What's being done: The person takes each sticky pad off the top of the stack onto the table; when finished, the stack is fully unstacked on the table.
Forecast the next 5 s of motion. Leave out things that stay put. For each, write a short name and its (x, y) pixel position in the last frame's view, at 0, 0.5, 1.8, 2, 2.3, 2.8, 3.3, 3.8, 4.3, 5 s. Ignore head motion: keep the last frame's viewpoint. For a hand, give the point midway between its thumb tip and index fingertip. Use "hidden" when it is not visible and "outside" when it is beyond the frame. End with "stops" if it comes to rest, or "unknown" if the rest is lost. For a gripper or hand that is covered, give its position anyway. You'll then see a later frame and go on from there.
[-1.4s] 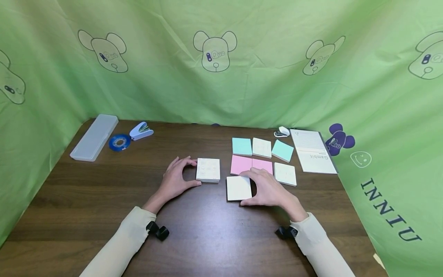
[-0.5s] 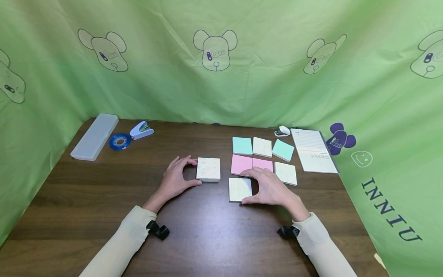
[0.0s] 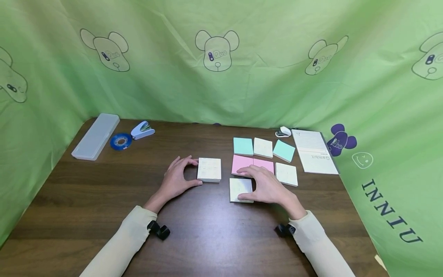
white patterned sticky pad: (209, 168) (209, 168) (209, 168) (209, 168) (210, 169) (214, 168) (224, 169) (234, 173) (242, 178) (252, 185)
right hand: (241, 186) (233, 176) (213, 169) (213, 171) (214, 171) (218, 170) (229, 172) (239, 176) (247, 182) (257, 188)

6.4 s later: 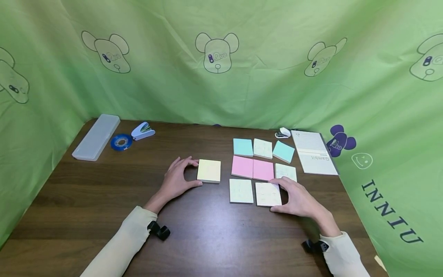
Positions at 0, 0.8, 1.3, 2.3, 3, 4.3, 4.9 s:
yellow sticky pad: (209, 170) (209, 170) (209, 170) (209, 170) (209, 170) (215, 156) (220, 147)
right hand: (274, 197) (268, 194) (263, 179) (230, 166) (218, 169) (224, 158) (228, 147)

